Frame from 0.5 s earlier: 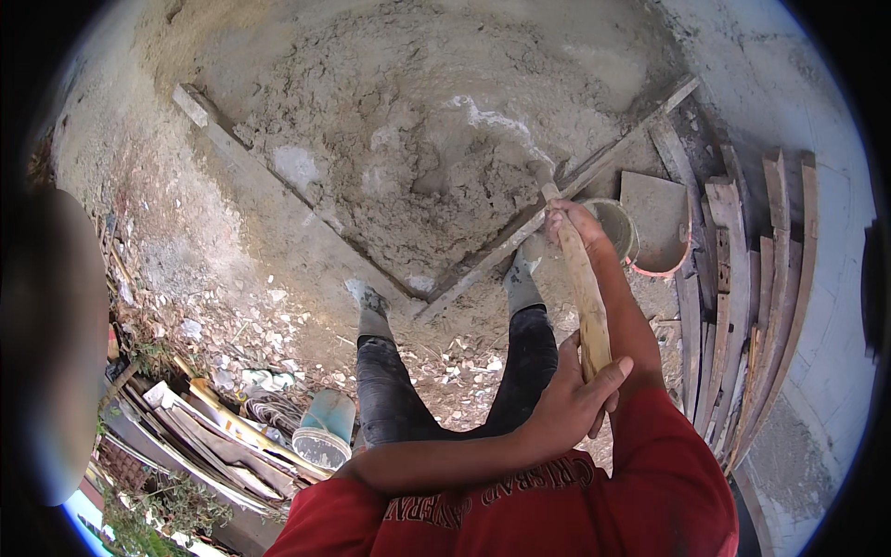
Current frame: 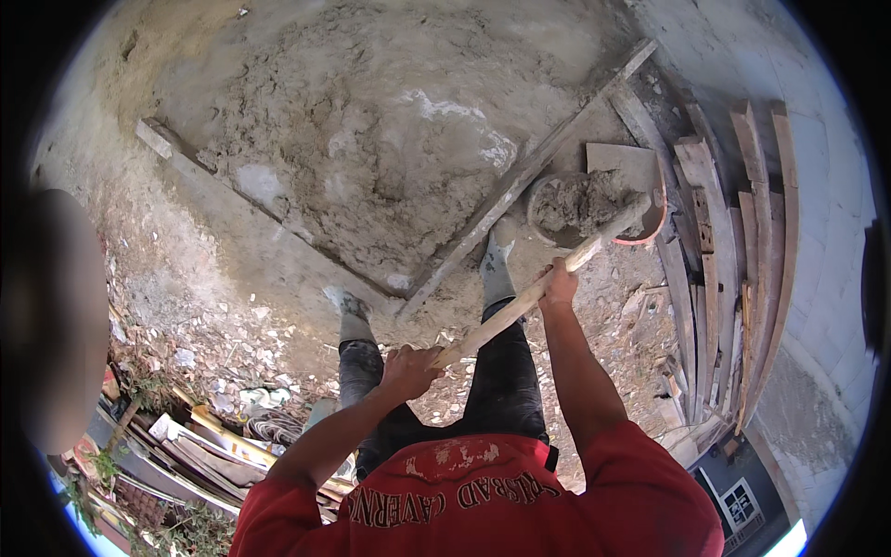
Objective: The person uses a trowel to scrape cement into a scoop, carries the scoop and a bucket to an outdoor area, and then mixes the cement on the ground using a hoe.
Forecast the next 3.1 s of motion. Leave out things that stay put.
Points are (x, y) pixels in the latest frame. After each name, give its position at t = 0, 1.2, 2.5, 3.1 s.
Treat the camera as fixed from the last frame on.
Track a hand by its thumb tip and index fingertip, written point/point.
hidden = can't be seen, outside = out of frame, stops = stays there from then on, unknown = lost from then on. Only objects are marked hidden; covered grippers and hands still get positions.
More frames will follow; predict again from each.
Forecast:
hoe with wooden handle: (540, 288) (513, 239) (463, 171) (443, 111)
left hand: (442, 374)/(439, 348) (567, 323)/(534, 285) (428, 294)/(406, 273) (393, 156)/(372, 161)
right hand: (557, 255)/(557, 258) (495, 204)/(496, 207) (527, 220)/(536, 209) (601, 198)/(592, 200)

